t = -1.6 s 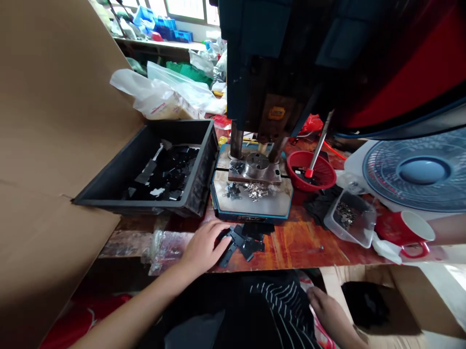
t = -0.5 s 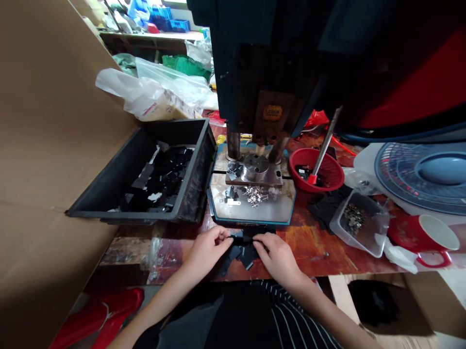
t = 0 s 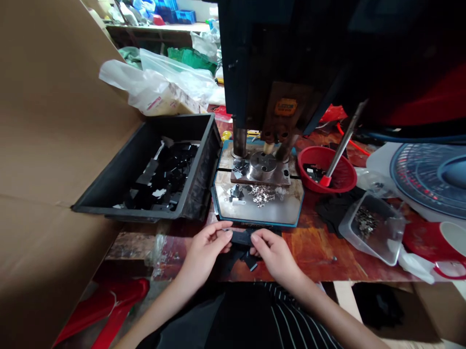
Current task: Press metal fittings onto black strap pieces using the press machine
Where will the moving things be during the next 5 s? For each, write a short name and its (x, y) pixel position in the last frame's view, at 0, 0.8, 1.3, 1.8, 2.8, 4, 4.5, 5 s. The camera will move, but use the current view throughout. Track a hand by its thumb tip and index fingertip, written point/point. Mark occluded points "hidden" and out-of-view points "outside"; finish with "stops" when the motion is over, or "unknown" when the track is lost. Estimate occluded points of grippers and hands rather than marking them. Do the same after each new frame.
black strap piece: (241, 237) (249, 234) (313, 233) hidden hidden hidden hidden hidden
stack of black strap pieces: (245, 257) (245, 257) (245, 257) (245, 257) (241, 248) (237, 247) stops
left hand: (231, 231)/(231, 225) (243, 241)/(244, 224) (256, 230)/(256, 224) (227, 244)/(227, 240) (229, 258)/(233, 238) (231, 256)/(235, 237) (232, 258)/(234, 240) (231, 257)/(234, 246)
right hand: (253, 236)/(250, 244) (264, 234)/(261, 236) (319, 225)/(316, 239) (282, 240)/(277, 235) (256, 252)/(252, 238) (243, 263)/(238, 233) (242, 262)/(238, 237) (242, 260)/(237, 240)

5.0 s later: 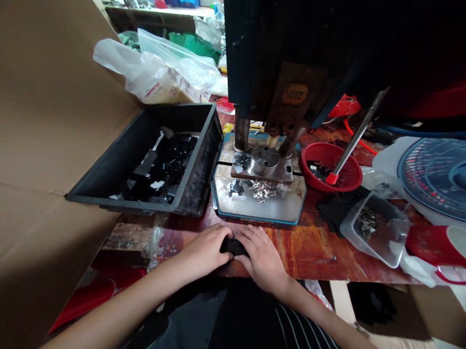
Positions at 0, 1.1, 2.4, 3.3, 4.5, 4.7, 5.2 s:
stack of black strap pieces: (234, 246) (240, 256) (237, 211) (225, 198) (271, 208) (270, 202) (257, 207)
left hand: (228, 252)/(232, 241) (228, 248)/(239, 244) (229, 199)/(238, 197) (227, 201)/(240, 199) (261, 212)/(269, 207) (269, 204)/(270, 200) (252, 185)/(260, 194)
right hand: (239, 256)/(235, 236) (251, 247)/(242, 241) (256, 198)/(252, 188) (223, 225)/(209, 208) (283, 205)/(274, 200) (285, 208)/(277, 201) (268, 206)/(263, 198)

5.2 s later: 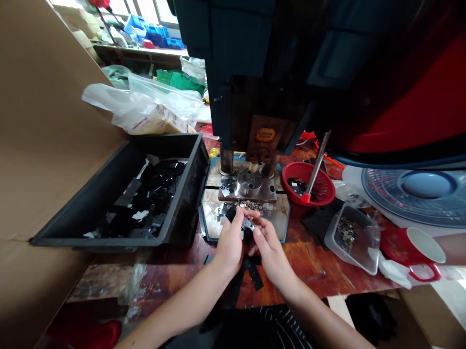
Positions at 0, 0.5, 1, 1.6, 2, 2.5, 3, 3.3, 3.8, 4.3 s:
left hand: (240, 210)/(248, 217) (246, 228)/(244, 219) (241, 230)/(247, 219) (242, 228)/(245, 218) (244, 231)/(249, 217) (242, 229)/(248, 219) (242, 228)/(244, 225) stops
right hand: (256, 228)/(252, 220) (252, 232)/(249, 229) (255, 230)/(250, 223) (253, 232)/(250, 217) (252, 229)/(249, 216) (255, 230)/(252, 216) (255, 230)/(251, 220) (258, 218)/(254, 217) (249, 215)/(242, 217) (256, 182)/(253, 184)

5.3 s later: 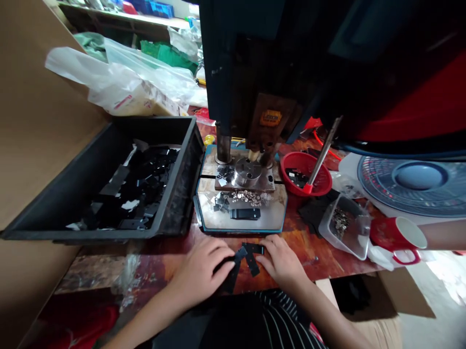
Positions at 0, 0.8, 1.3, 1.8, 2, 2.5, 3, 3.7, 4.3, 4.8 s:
black strap piece: (239, 255) (253, 245) (252, 239) (248, 236) (249, 225) (247, 195) (246, 164) stops
left hand: (229, 263)/(234, 257) (241, 242)/(246, 237) (238, 238)/(244, 234) (234, 236)/(237, 230) (230, 225)/(236, 228) (241, 197)/(241, 192) (240, 164)/(240, 161) (225, 178)/(228, 172) (214, 233)/(219, 225) (208, 223)/(215, 219)
right hand: (260, 254)/(257, 246) (275, 230)/(265, 226) (267, 244)/(259, 229) (260, 241)/(256, 233) (260, 229)/(255, 227) (255, 199)/(252, 194) (252, 165)/(252, 163) (268, 176)/(267, 172) (264, 219)/(262, 205) (271, 226)/(266, 214)

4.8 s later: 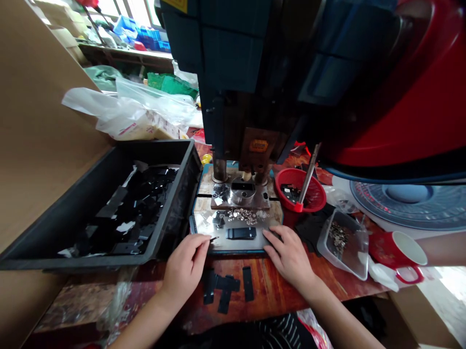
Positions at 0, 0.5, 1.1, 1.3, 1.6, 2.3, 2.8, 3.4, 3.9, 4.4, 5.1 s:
black strap piece: (228, 283) (228, 283) (228, 283) (228, 283) (228, 283) (228, 283) (228, 283) (228, 283) (230, 285) (228, 277) (226, 223)
small metal fitting: (214, 238) (226, 212) (230, 191) (231, 190) (236, 185) (239, 186) hidden hidden hidden hidden hidden
left hand: (204, 245)/(211, 241) (221, 218)/(223, 213) (228, 193)/(229, 188) (228, 190)/(229, 186) (232, 183)/(234, 180) (234, 184)/(236, 181) (221, 188)/(222, 183) (209, 217)/(212, 210) (222, 295)/(230, 275) (223, 283)/(224, 283) (219, 219)/(218, 216)
right hand: (268, 247)/(263, 233) (271, 254)/(264, 252) (244, 186)/(242, 187) (244, 192)/(241, 188) (244, 192)/(241, 187) (243, 195)/(241, 187) (297, 206)/(282, 203) (297, 204)/(279, 205) (266, 184)/(268, 187) (258, 224)/(255, 225) (263, 206)/(261, 208)

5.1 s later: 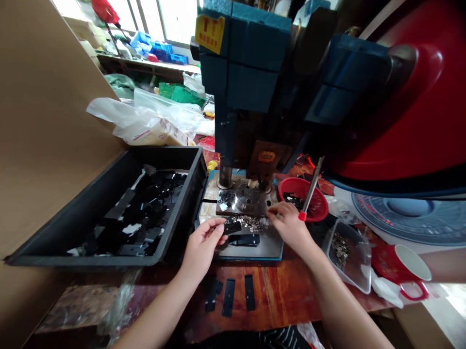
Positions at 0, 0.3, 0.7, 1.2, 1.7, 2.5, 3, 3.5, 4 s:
black strap piece: (232, 228) (235, 221) (234, 220) (234, 221) (228, 223) (231, 224) (276, 237) hidden hidden
left hand: (225, 224)/(224, 221) (227, 218)/(227, 215) (227, 220)/(229, 215) (226, 222)/(229, 216) (222, 220)/(225, 210) (220, 221)/(223, 209) (224, 222)/(225, 212) (219, 275)/(224, 265) (235, 300)/(242, 283)
right hand: (267, 213)/(265, 215) (261, 226)/(259, 228) (258, 200)/(255, 203) (257, 197)/(249, 193) (258, 204)/(249, 197) (244, 220)/(242, 230) (289, 240)/(285, 247) (276, 277)/(274, 265) (254, 275)/(259, 281)

